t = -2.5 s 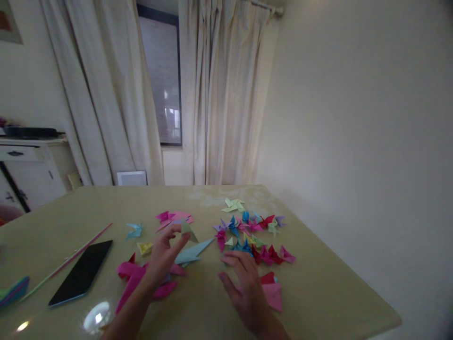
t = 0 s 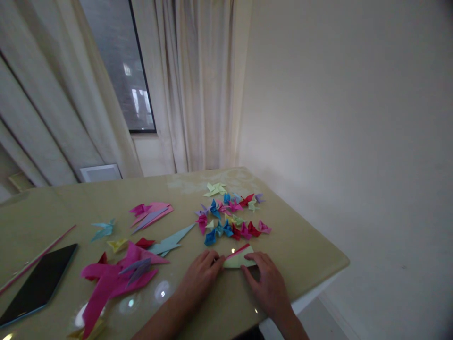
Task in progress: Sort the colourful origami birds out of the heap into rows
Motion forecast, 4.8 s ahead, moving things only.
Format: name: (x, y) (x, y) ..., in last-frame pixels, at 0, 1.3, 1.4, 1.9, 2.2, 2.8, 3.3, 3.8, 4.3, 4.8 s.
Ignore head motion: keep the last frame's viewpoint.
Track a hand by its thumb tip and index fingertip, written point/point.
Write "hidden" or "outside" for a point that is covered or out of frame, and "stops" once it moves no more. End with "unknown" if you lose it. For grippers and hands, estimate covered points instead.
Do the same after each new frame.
light blue paper plane: (174, 239) (174, 232) (172, 228) (196, 258) (215, 262) (237, 263) (230, 264) (225, 269) stops
pink paper plane: (156, 259) (156, 259) (156, 259) (156, 259) (156, 259) (156, 259) (156, 259) (156, 259) (163, 260) (171, 262)
left hand: (216, 267)/(226, 260) (176, 232)/(176, 232) (179, 226)/(176, 228) (202, 252)/(202, 234) (215, 270)/(215, 250) (212, 268)/(220, 260) (212, 268)/(219, 266) (211, 269)/(216, 269) (164, 256)/(168, 257) (168, 235)/(170, 238)
right hand: (245, 264)/(244, 257) (236, 271)/(238, 250) (237, 270)/(239, 249) (215, 273)/(208, 269) (237, 264)/(233, 263) (238, 264)/(238, 244) (237, 265)/(235, 260) (232, 263)/(229, 265) (238, 263)/(234, 262) (241, 262)/(236, 257)

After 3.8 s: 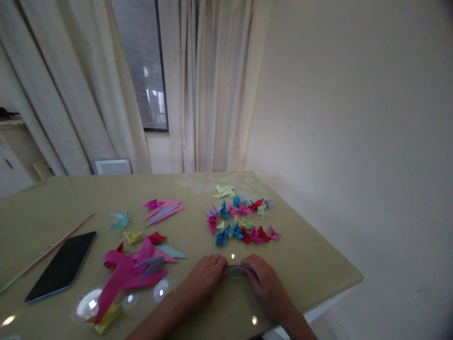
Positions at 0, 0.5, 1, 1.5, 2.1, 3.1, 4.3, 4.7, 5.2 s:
pink paper plane: (165, 257) (174, 258) (185, 258) (200, 260) (257, 266) (254, 291) (247, 271) (253, 273) (253, 273)
light blue paper plane: (171, 251) (171, 251) (171, 251) (171, 251) (171, 251) (171, 251) (171, 251) (187, 247) (175, 237)
left hand: (221, 269)/(225, 270) (175, 252)/(179, 253) (182, 231)/(183, 234) (191, 234)/(189, 226) (222, 262)/(230, 259) (227, 273)/(236, 265) (220, 264)/(225, 260) (183, 246)/(187, 248) (180, 222)/(180, 221)
right hand: (243, 265)/(239, 268) (249, 266)/(244, 264) (252, 265)/(246, 260) (226, 267)/(225, 253) (266, 254)/(263, 256) (233, 266)/(227, 266) (242, 279)/(243, 259) (244, 274)/(248, 251) (249, 275)/(251, 255)

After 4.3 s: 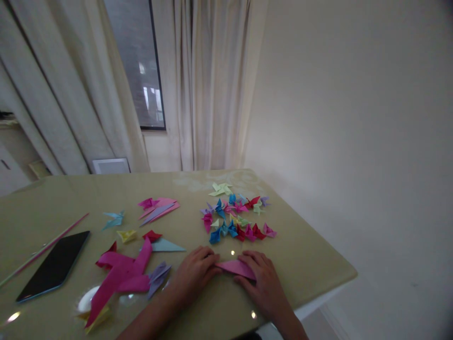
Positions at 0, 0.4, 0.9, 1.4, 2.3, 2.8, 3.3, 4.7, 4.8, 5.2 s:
light blue paper plane: (167, 246) (177, 247) (159, 237) (190, 251) (193, 259) (192, 259) (192, 259) (243, 260) (241, 260) (245, 265)
left hand: (213, 262)/(219, 258) (177, 244)/(181, 246) (171, 221)/(172, 220) (187, 228)/(182, 212) (199, 248)/(195, 243) (198, 250)/(195, 244) (199, 251)/(195, 245) (218, 269)/(223, 262) (218, 269)/(222, 255) (219, 266)/(224, 261)
right hand: (236, 277)/(237, 257) (238, 272)/(242, 249) (242, 273)/(244, 252) (197, 259)/(200, 241) (208, 260)/(204, 252) (209, 260)/(206, 253) (209, 260)/(206, 252) (258, 261)/(253, 261) stops

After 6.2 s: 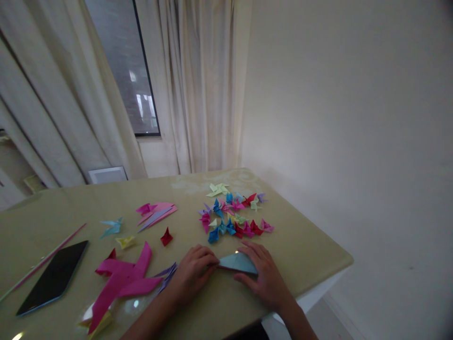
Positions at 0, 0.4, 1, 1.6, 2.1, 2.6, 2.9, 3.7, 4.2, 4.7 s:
purple origami crane: (167, 277) (167, 277) (172, 275) (200, 243) (198, 190) (202, 195) (203, 197) (209, 213) stops
purple paper plane: (156, 217) (156, 217) (156, 217) (156, 217) (156, 217) (156, 217) (156, 217) (156, 217) (161, 213) (165, 210)
left hand: (214, 266)/(219, 267) (215, 266)/(220, 268) (175, 272)/(179, 269) (201, 231)/(203, 229) (193, 191)/(194, 192) (198, 192)/(199, 193) (192, 191)/(193, 193) (146, 239)/(149, 236) (156, 222)/(156, 218) (155, 216)/(153, 221)
right hand: (237, 274)/(238, 251) (235, 271)/(233, 260) (236, 273)/(235, 248) (207, 244)/(200, 240) (200, 188)/(196, 185) (202, 189)/(201, 185) (208, 188)/(209, 188) (223, 202)/(221, 205) (200, 200)/(203, 204) (209, 205)/(216, 212)

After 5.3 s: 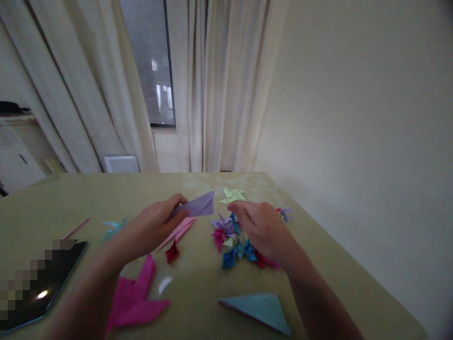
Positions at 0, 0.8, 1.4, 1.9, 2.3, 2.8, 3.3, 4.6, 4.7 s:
purple paper plane: (197, 206) outside outside outside outside stops
large magenta paper pinwheel: (133, 300) (133, 300) (133, 300) (133, 300) (133, 300) (147, 263) (207, 243) (231, 202) (231, 202)
pink paper plane: (184, 230) (184, 230) (184, 230) (184, 230) (184, 230) (184, 230) hidden (209, 223) (212, 231)
left hand: (187, 212)/(187, 213) (247, 295)/(248, 299) (244, 303)/(251, 291) (238, 308)/(245, 298) (179, 297)/(188, 276) (142, 274)/(155, 260) (202, 238)/(201, 230) (186, 239)/(189, 229) (190, 234)/(192, 221)
right hand: (226, 209)/(230, 225) (292, 302)/(282, 309) (287, 327)/(276, 310) (274, 314)/(269, 302) (280, 315)/(277, 298) (291, 313)/(284, 300) (210, 249)/(224, 213) (211, 231)/(208, 220) (219, 233)/(217, 230)

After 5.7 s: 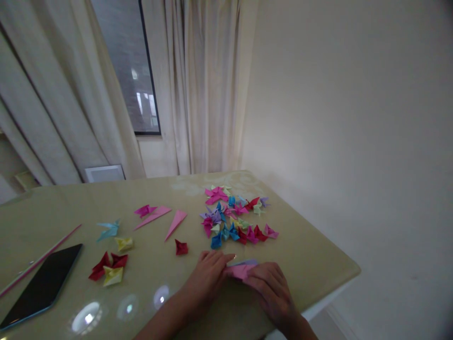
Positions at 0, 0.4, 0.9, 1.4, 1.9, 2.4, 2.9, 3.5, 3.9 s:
pink paper plane: (176, 222) (176, 222) (178, 220) (179, 228) (230, 232) (248, 267) (240, 269) stops
left hand: (229, 270)/(236, 257) (225, 271)/(228, 266) (171, 229)/(171, 230) (164, 238)/(163, 242) (209, 245)/(208, 250) (224, 265)/(230, 264) (223, 277)/(227, 268) (204, 245)/(206, 236) (130, 242)/(133, 241)
right hand: (253, 282)/(243, 282) (243, 276)/(244, 276) (246, 274)/(245, 264) (248, 276)/(246, 266) (252, 277)/(253, 256) (259, 258)/(260, 249) (251, 261)/(251, 255) (237, 277)/(244, 256) (241, 271)/(246, 257)

